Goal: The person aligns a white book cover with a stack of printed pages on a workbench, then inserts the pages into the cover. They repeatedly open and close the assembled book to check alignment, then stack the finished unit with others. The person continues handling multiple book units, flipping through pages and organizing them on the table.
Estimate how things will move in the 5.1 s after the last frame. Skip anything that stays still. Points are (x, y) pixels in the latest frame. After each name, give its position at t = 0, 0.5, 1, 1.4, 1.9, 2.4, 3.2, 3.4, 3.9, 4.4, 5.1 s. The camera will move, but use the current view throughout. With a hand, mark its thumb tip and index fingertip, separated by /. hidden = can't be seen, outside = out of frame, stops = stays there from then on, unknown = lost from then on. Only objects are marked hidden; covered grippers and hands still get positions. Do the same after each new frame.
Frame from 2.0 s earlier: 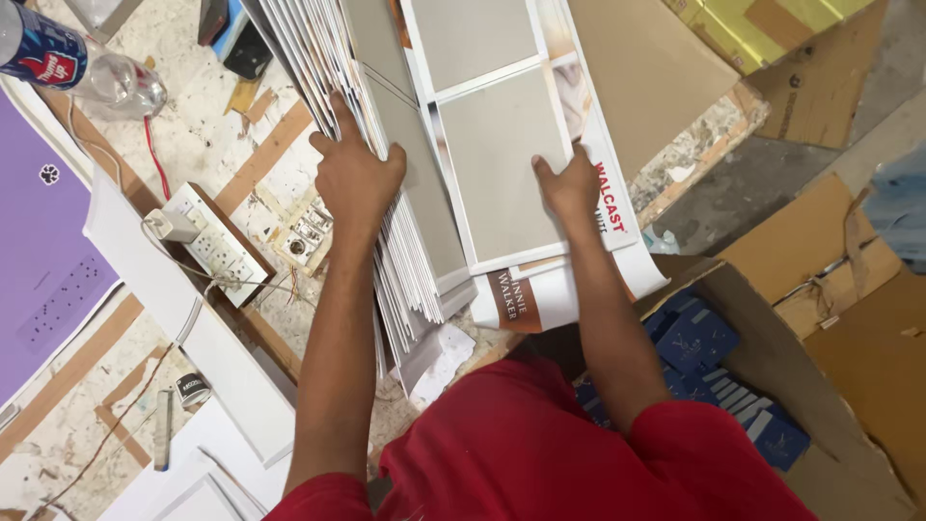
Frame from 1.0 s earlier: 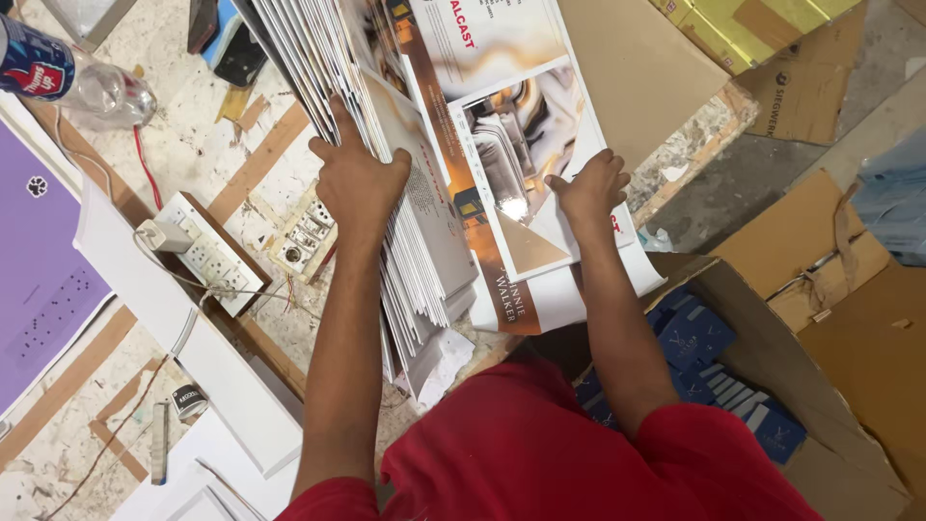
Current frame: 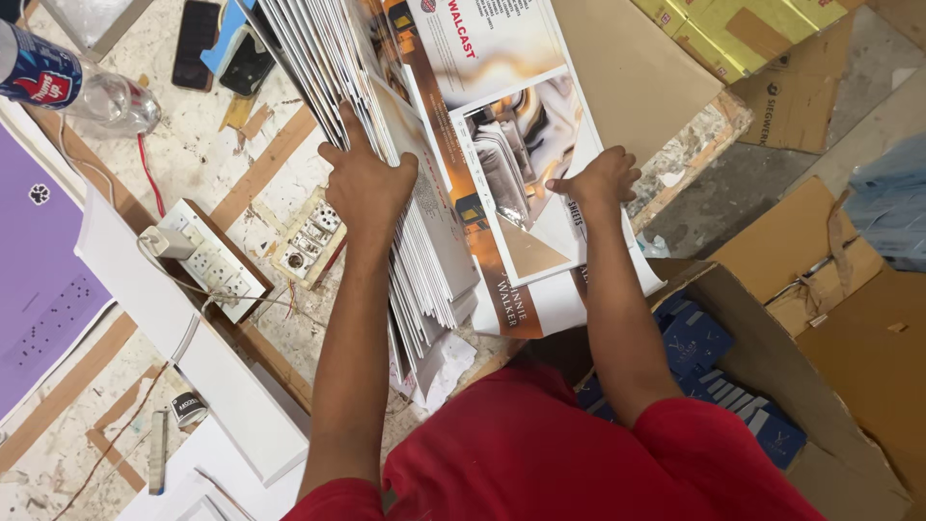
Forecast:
stack of book covers: (379, 159) (381, 162) (388, 161) (390, 163) (389, 171) (399, 172) (405, 179) (406, 163) (405, 166) (392, 173) (398, 182)
printed Walcast book cover: (509, 90) (495, 101) (479, 109) (434, 116) (420, 119) hidden hidden hidden hidden hidden hidden
white-lined book cover: hidden hidden hidden (526, 110) (526, 110) (526, 110) (526, 110) (559, 90) (525, 103) (437, 127) hidden
left hand: (408, 161)/(335, 101) (414, 160)/(345, 102) (418, 162)/(352, 103) (424, 154)/(359, 101) (422, 147)/(361, 103) (465, 155)/(375, 103) (427, 174)/(366, 112) (429, 171)/(370, 110) (430, 172)/(372, 114) (414, 157)/(363, 119) (422, 177)/(357, 119)
right hand: (551, 186)/(608, 162) (516, 194)/(578, 172) (526, 175)/(564, 169) (439, 222)/(470, 184) (434, 231)/(452, 212) (436, 241)/(450, 199) (551, 184)/(607, 151) (565, 195)/(632, 159) (537, 210)/(584, 177) (426, 239)/(433, 196) (577, 212)/(626, 186)

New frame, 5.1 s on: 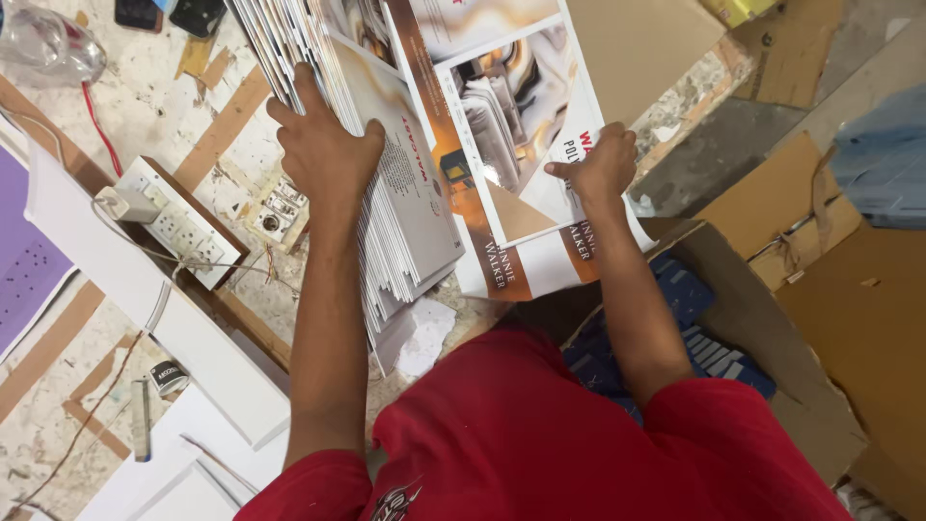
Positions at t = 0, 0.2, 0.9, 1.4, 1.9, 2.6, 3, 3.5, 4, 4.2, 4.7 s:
printed Walcast book cover: (499, 46) (496, 50) (485, 64) (466, 64) (375, 58) hidden hidden hidden hidden hidden hidden
white-lined book cover: hidden hidden hidden hidden (499, 34) (490, 41) (474, 51) (395, 104) hidden hidden hidden
left hand: (374, 132)/(296, 66) (373, 132)/(297, 68) (372, 137)/(298, 74) (375, 136)/(301, 71) (365, 116)/(292, 69) (375, 127)/(296, 69) (374, 125)/(297, 69) (389, 123)/(305, 74) stops
right hand: (547, 174)/(597, 145) (547, 172)/(598, 139) (511, 194)/(580, 139) (512, 164)/(541, 152) (409, 218)/(422, 184) (533, 157)/(598, 125) (517, 167)/(570, 132) (433, 188)/(435, 168) (525, 174)/(591, 132) (528, 174)/(595, 128) (509, 174)/(571, 136)

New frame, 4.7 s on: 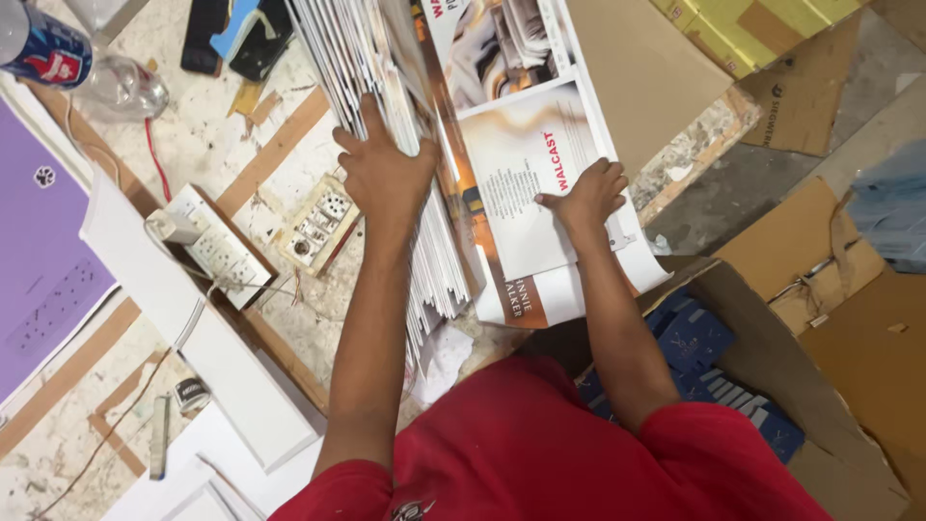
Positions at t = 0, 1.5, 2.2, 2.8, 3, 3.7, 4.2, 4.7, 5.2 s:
stack of book covers: (394, 152) (406, 160) (408, 161) (411, 148) (407, 145) (404, 140) (407, 148) (415, 150) (431, 166)
printed Walcast book cover: (514, 98) (497, 106) (456, 155) hidden hidden hidden hidden hidden hidden
white-lined book cover: hidden hidden (519, 100) (530, 82) (530, 79) (511, 80) (458, 110) hidden hidden
left hand: (426, 139)/(358, 90) (429, 140)/(363, 87) (422, 133)/(359, 91) (436, 138)/(368, 85) (435, 136)/(369, 85) (432, 134)/(364, 84) (435, 115)/(370, 91) (444, 134)/(365, 89) (471, 141)/(400, 81)
right hand: (534, 196)/(596, 162) (552, 214)/(586, 213) (492, 270)/(499, 234) (560, 200)/(608, 166) (552, 207)/(624, 170) (539, 210)/(596, 182) (464, 245)/(467, 207) (467, 311)/(478, 226) (470, 276)/(487, 209)

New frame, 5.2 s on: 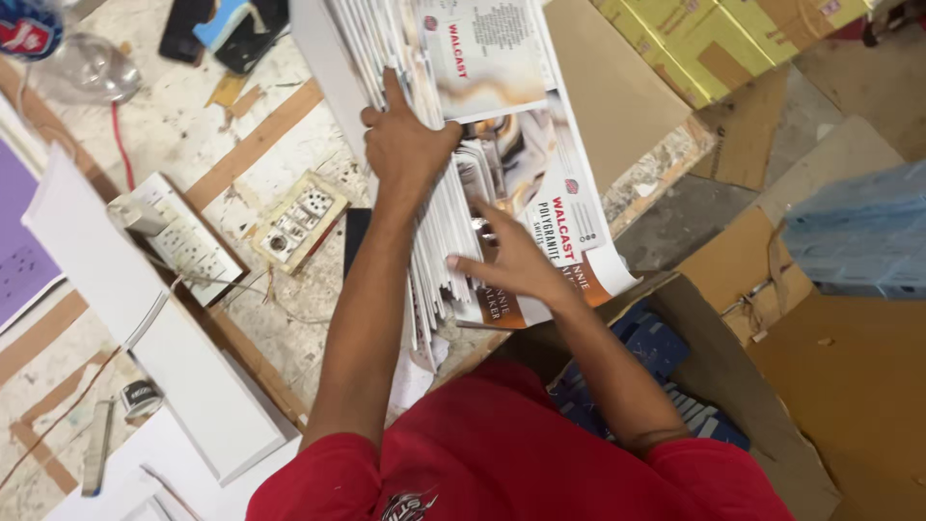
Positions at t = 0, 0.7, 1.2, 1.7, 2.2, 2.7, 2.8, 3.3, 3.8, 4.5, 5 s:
stack of book covers: (412, 152) (413, 108) (412, 102) (406, 115) (407, 113) (404, 118) (404, 115) (410, 127) (413, 126) (414, 124) (408, 132)
printed Walcast book cover: (495, 113) (541, 66) (552, 66) (532, 54) hidden hidden hidden hidden hidden hidden hidden
white-lined book cover: hidden hidden hidden (528, 59) (506, 71) (440, 70) (440, 67) (497, 62) (501, 66) (505, 58) (489, 62)
printed Walcast book cover: hidden hidden hidden hidden hidden (505, 70) (505, 68) (540, 84) (544, 87) (551, 88) (539, 84)
left hand: (454, 125)/(380, 64) (444, 101)/(366, 45) (443, 101)/(371, 47) (443, 80)/(371, 42) (444, 97)/(364, 49) (436, 101)/(358, 55) (438, 102)/(360, 56) (446, 105)/(368, 61) (450, 109)/(371, 67) stops
right hand: (453, 262)/(471, 195) (539, 217)/(603, 186) (552, 204)/(590, 194) (477, 229)/(483, 203) (529, 186)/(582, 165) (524, 171)/(537, 167) (530, 180)/(574, 161) (548, 169)/(572, 173) (535, 166)/(574, 175) (526, 158)/(565, 170) (540, 157)/(570, 175)

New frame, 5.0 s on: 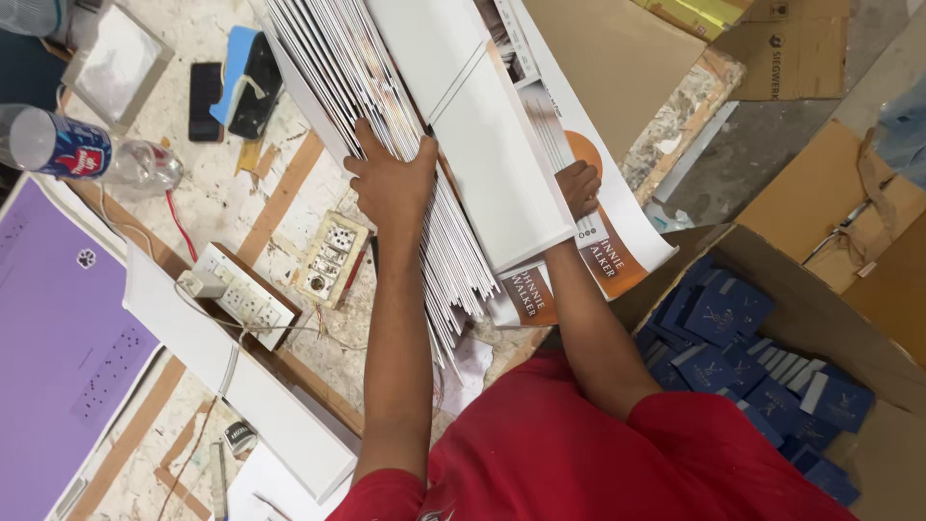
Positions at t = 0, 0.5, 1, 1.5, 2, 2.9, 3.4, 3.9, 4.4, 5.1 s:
stack of book covers: (398, 166) (398, 162) (405, 169) (404, 166) (393, 170) (426, 197) (438, 191) (420, 192) (425, 186) (436, 160)
printed Walcast book cover: (528, 87) (517, 64) (480, 101) hidden hidden hidden hidden hidden hidden hidden
Johnnie Walker poster sheet: (550, 285) (550, 285) (550, 285) (550, 285) (550, 285) (550, 285) (550, 285) (550, 285) (536, 362) (544, 355)
left hand: (430, 142)/(354, 119) (429, 144)/(350, 119) (434, 145)/(355, 117) (435, 145)/(356, 119) (433, 146)/(352, 119) (425, 214)/(390, 207) (412, 197)/(369, 214) (378, 191)/(380, 222) (441, 194)/(391, 188) (429, 178)/(403, 178)
right hand: (542, 159)/(576, 171) (521, 166)/(558, 164) (515, 177)/(548, 149) (541, 172)/(575, 163) (481, 201)/(534, 146) (493, 247)/(542, 189) (494, 255)/(541, 193) (498, 281)/(561, 210) (549, 252)/(567, 206) (530, 195)/(534, 178)

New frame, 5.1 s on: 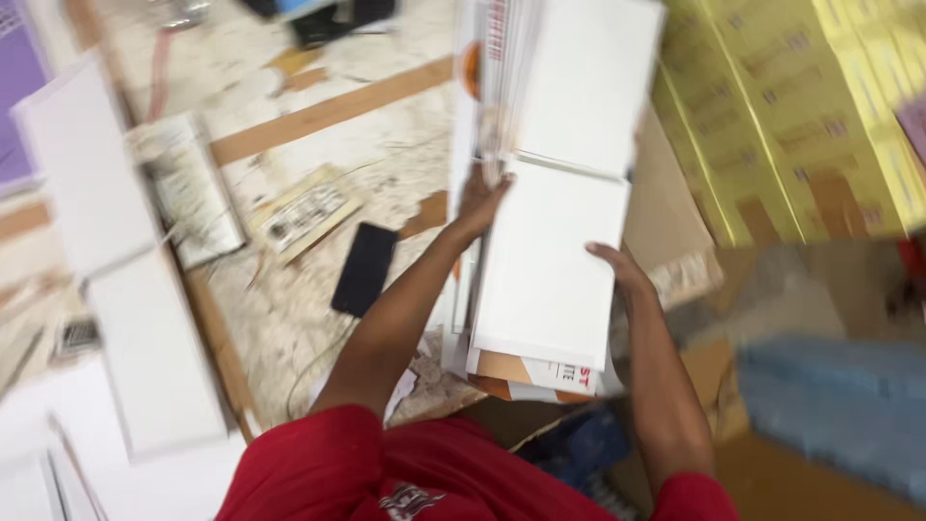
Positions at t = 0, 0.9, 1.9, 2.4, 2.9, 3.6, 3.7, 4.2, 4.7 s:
stack of book covers: (557, 174) (359, 292) hidden hidden hidden hidden hidden hidden hidden
Johnnie Walker poster sheet: (528, 388) (324, 291) hidden hidden hidden hidden hidden hidden hidden
small bunch of white book covers: (29, 492) (29, 492) outside outside outside outside outside outside outside
left hand: (513, 182)/(476, 167) (252, 443)/(260, 421) outside outside outside outside outside outside outside
right hand: (587, 246)/(585, 234) (277, 340)/(277, 306) (138, 374)/(158, 344) (54, 365)/(119, 353) outside/(22, 342) outside outside outside outside

